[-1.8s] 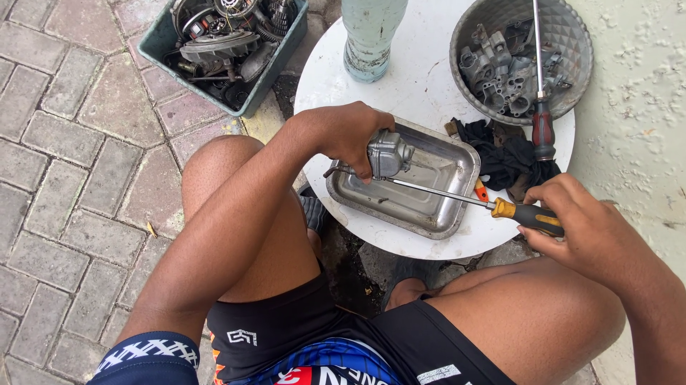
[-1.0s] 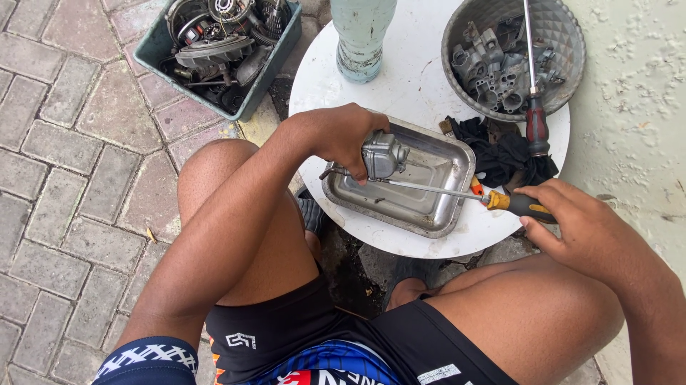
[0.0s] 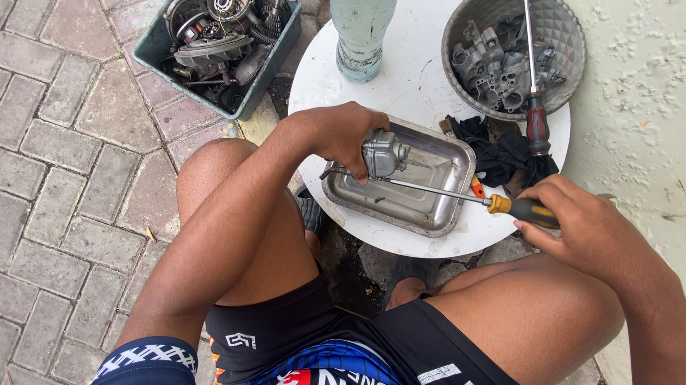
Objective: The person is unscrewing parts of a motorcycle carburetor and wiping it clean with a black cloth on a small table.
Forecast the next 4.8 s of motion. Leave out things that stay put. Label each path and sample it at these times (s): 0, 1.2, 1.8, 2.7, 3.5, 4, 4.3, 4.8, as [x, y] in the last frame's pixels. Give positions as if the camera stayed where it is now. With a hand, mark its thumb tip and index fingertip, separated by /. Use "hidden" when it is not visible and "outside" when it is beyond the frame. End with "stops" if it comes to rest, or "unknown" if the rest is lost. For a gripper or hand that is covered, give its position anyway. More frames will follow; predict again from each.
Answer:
right hand: [526, 229]/[524, 203] [515, 232]/[521, 202] [517, 227]/[514, 205] [517, 228]/[515, 202] [513, 233]/[516, 204] stops

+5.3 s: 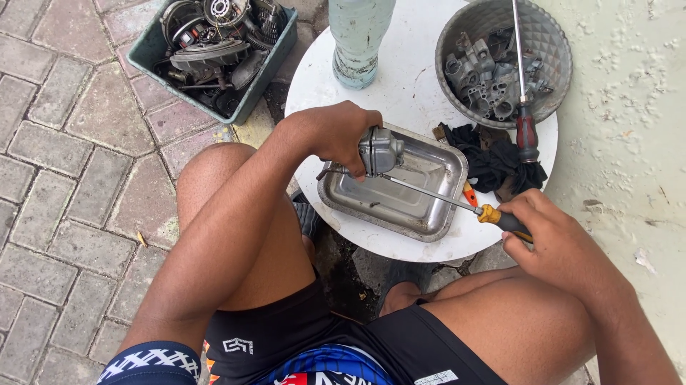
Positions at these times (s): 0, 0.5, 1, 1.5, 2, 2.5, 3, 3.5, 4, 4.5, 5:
metal carburetor body: [363, 153] [360, 149] [366, 151] [373, 162] [375, 160] [377, 158] [373, 158] [374, 168] stops
square metal carburetor float bowl: [386, 151] [382, 147] [389, 150] [395, 160] [397, 159] [399, 157] [394, 155] [399, 166] [411, 169] [395, 184] [401, 181]
yellow and black screwdriver: [469, 207] [473, 208] [451, 177] [436, 173] [427, 157] [431, 167] stops
left hand: [357, 183]/[373, 137] [354, 178]/[369, 133] [361, 178]/[381, 127] [373, 188]/[391, 137] [376, 188]/[393, 136] [378, 186]/[393, 134] [371, 186]/[386, 133] [371, 194]/[385, 141] [362, 190]/[381, 141] [356, 185]/[382, 142] [362, 191]/[383, 145]
right hand: [511, 238]/[500, 212] [517, 236]/[514, 209] [437, 204]/[460, 198] [421, 188]/[447, 176] [409, 190]/[421, 174] [399, 184]/[398, 183] [405, 186]/[402, 183] [387, 185]/[404, 140] [394, 189]/[408, 148] [388, 198]/[402, 163] [375, 190]/[397, 147]

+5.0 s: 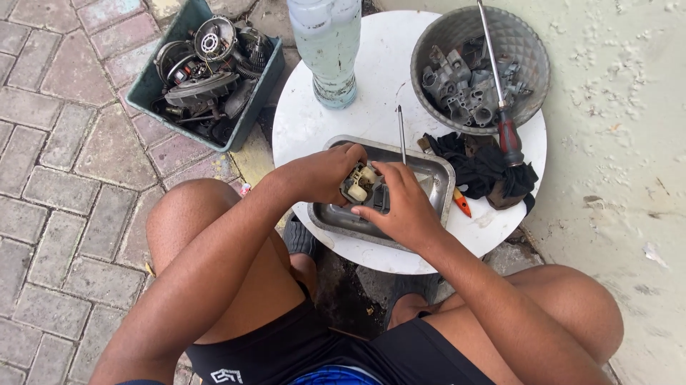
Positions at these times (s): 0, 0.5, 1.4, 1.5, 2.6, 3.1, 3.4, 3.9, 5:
metal carburetor body: [359, 184] [363, 186] [353, 182] [353, 182] [329, 181] stops
square metal carburetor float bowl: [382, 197] [389, 196] [382, 202] [382, 200] [376, 170] [346, 143] [339, 143] [340, 146] [358, 181]
plastic bottle with blue cap: [328, 41] [328, 41] [328, 41] [328, 41] [328, 41] [328, 41] [319, 10] [341, 34] [438, 165]
left hand: [345, 209]/[362, 162] [348, 212]/[367, 164] [356, 200]/[354, 157] [358, 197]/[355, 157] [371, 193]/[377, 135] [339, 171]/[344, 115] [331, 169]/[339, 117] [333, 173]/[341, 116] [349, 207]/[368, 154]
right hand: [356, 208]/[375, 163] [363, 203]/[380, 176] [382, 224]/[382, 180] [385, 220]/[382, 179] [375, 192]/[390, 139] [360, 104]/[378, 57] [323, 76]/[346, 13] [318, 87]/[359, 35] [447, 211]/[467, 163]

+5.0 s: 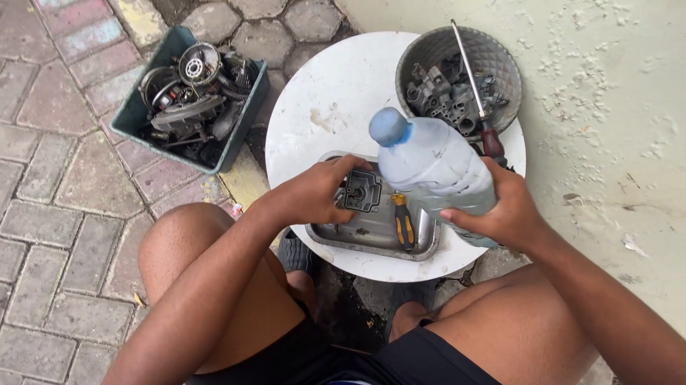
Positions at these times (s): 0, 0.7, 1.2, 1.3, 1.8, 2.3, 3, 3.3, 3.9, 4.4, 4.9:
square metal carburetor float bowl: [360, 191] [376, 210] [375, 215] [377, 210] [382, 201] stops
plastic bottle with blue cap: [439, 171] [465, 221] [473, 227] [476, 221] [526, 179] [494, 79] [358, 54] [355, 67] [353, 69] [354, 82] [354, 82]
black cloth: [495, 163] [495, 163] [495, 163] [495, 163] [495, 163] [495, 163] [495, 163] [495, 163] [495, 163] [495, 163] [456, 162]
left hand: [354, 217]/[368, 165] [369, 235]/[385, 188] [370, 236]/[388, 193] [371, 232]/[388, 190] [380, 223]/[391, 179] [381, 225]/[392, 182] [374, 226]/[389, 181] stops
right hand: [447, 215]/[462, 168] [522, 239]/[510, 201] [520, 247]/[507, 210] [519, 248]/[511, 208] [529, 209]/[544, 187] [489, 118]/[529, 72] [354, 81]/[388, 41] [348, 96]/[384, 59] [346, 101]/[374, 53] [478, 126]/[476, 117] [467, 190]/[461, 169]

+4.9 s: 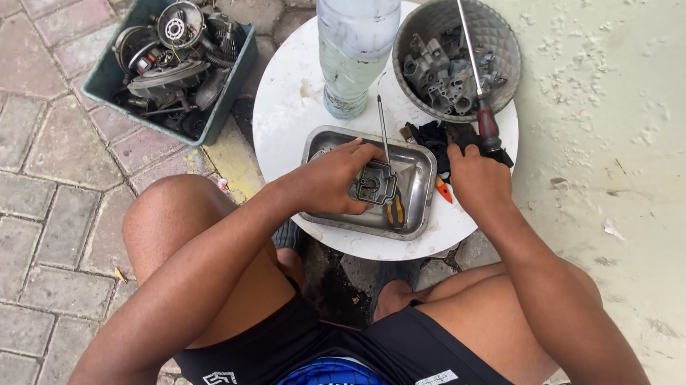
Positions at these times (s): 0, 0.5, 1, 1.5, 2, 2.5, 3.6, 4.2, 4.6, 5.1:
black cloth: [450, 147] [457, 166] [420, 182] [382, 176] [391, 174] [396, 184] [403, 159] [437, 174] [430, 171] [440, 169]
left hand: [366, 212]/[382, 159] [364, 211]/[381, 163] [369, 215]/[385, 164] [366, 213]/[384, 166] [369, 210]/[383, 169] [367, 212]/[384, 173] [364, 206]/[380, 164] [354, 199]/[379, 153] [360, 204]/[380, 158] [352, 205]/[374, 173]
right hand: [459, 176]/[455, 154] [502, 157]/[506, 158] [447, 197]/[458, 195] [380, 221]/[381, 184] [388, 210]/[378, 187] [389, 206]/[386, 191] [393, 197]/[394, 189] [454, 189]/[471, 180] [420, 194]/[425, 176] [410, 186]/[412, 164]

